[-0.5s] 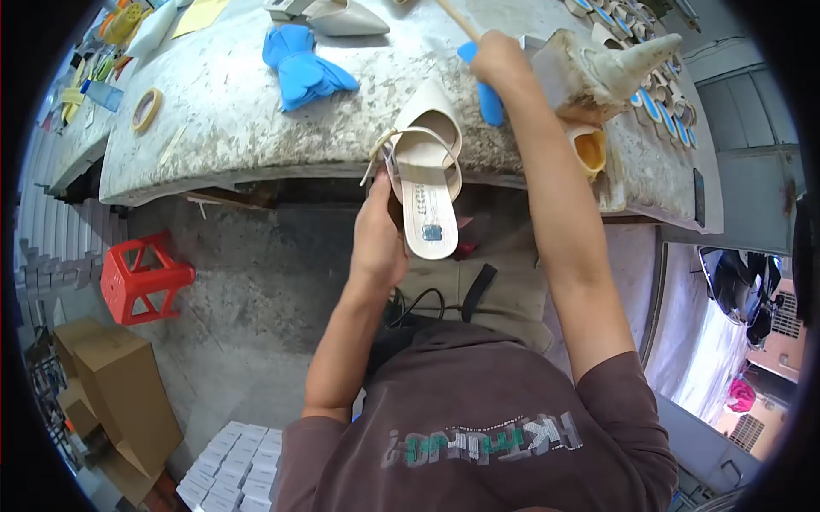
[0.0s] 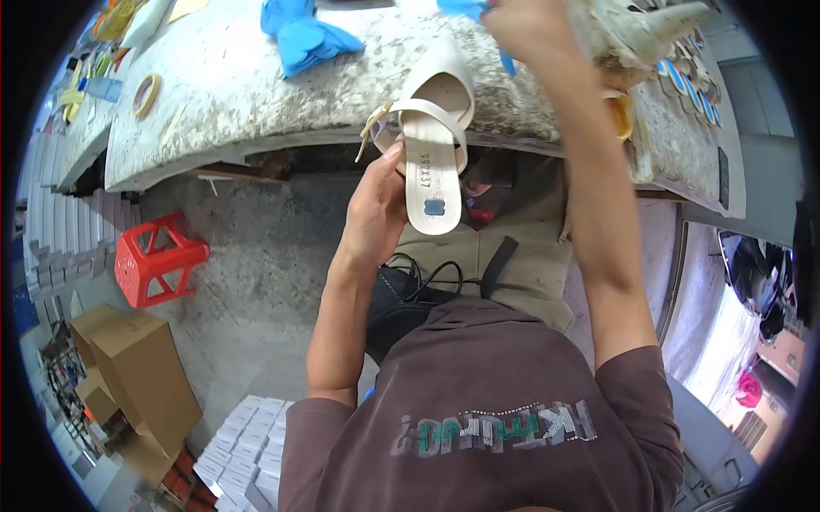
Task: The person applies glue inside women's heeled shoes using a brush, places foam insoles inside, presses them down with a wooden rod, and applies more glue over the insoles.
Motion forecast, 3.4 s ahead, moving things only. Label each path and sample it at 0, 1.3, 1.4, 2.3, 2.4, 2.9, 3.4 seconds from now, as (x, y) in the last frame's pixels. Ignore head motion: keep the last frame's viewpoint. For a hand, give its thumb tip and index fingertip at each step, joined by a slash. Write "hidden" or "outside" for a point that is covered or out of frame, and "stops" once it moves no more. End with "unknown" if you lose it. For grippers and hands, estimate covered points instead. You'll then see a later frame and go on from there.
cream pointed heeled shoe: (433, 138) (433, 142) (432, 139) (432, 131) (439, 130) (459, 142) (446, 143)
wooden-handled glue brush: hidden (444, 177) (442, 168) (742, 206) (722, 197) (562, 220) (513, 239)
blue foam insole: (477, 10) (433, 161) (433, 155) (417, 160) (423, 158) (454, 172) (447, 170)
left hand: (387, 146)/(435, 144) (441, 212)/(441, 175) (441, 214)/(446, 173) (399, 141)/(431, 144) (398, 143)/(433, 140) (431, 143)/(451, 132) (401, 147)/(426, 127)
right hand: outside (449, 171)/(437, 139) (452, 167)/(435, 129) (737, 182)/(721, 171) (702, 171)/(685, 172) (519, 182)/(534, 167) (540, 229)/(529, 238)

